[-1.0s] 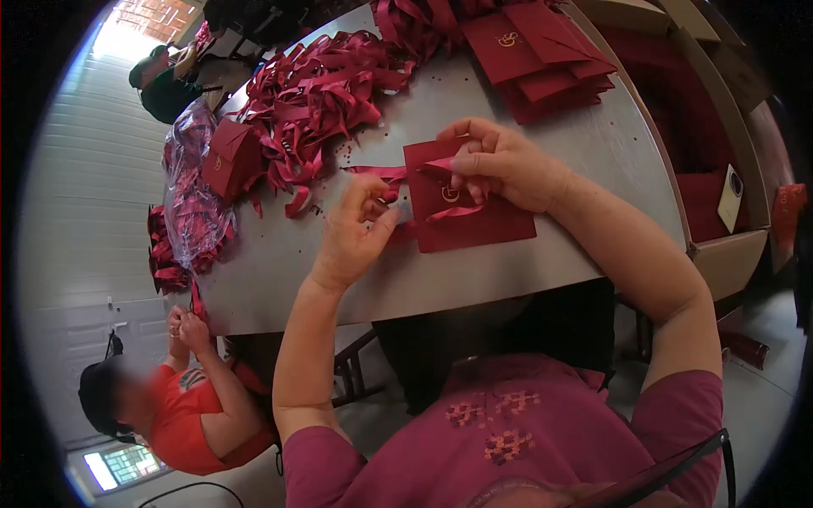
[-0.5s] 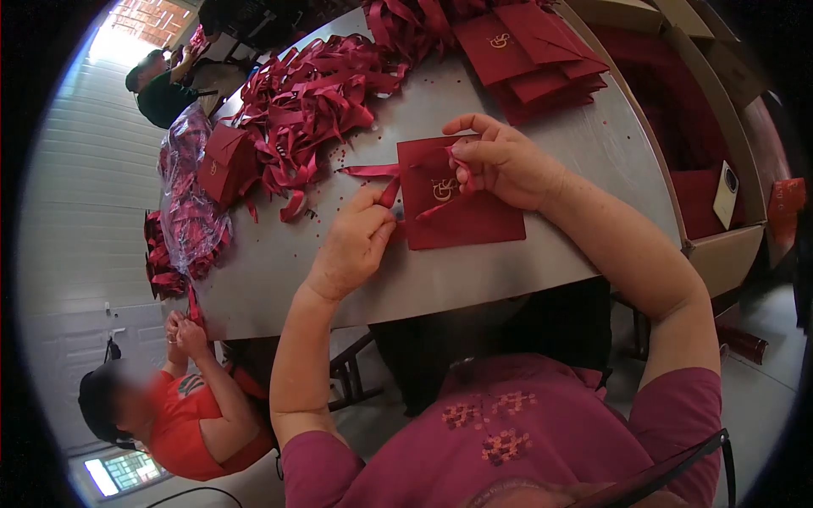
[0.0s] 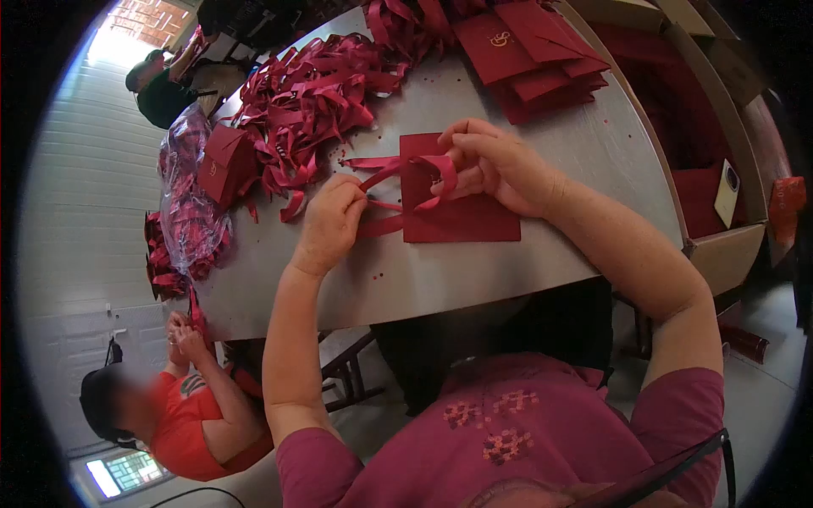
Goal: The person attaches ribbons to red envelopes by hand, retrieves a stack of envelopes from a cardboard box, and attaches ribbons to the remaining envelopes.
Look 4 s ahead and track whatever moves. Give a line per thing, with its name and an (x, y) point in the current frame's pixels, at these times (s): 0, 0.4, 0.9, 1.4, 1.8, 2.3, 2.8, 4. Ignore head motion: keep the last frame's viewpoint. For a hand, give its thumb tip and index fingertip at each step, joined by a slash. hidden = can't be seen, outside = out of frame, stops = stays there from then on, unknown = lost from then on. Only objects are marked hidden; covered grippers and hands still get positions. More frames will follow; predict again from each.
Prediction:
red envelope with gold logo and ribbon handles: (457, 190) (458, 188) (454, 197) (382, 120) (408, 62) (358, 55) outside outside
left hand: (360, 201)/(359, 198) (321, 199)/(324, 196) (426, 146)/(434, 127) (325, 129)/(319, 112) (377, 111)/(354, 87) (368, 119)/(357, 92) (318, 121)/(341, 108) (343, 126)/(364, 117)
right hand: (457, 135)/(447, 139) (452, 136)/(441, 146) (449, 142)/(437, 147) (490, 98)/(487, 87) (451, 110)/(439, 89) (413, 108)/(407, 92) outside outside

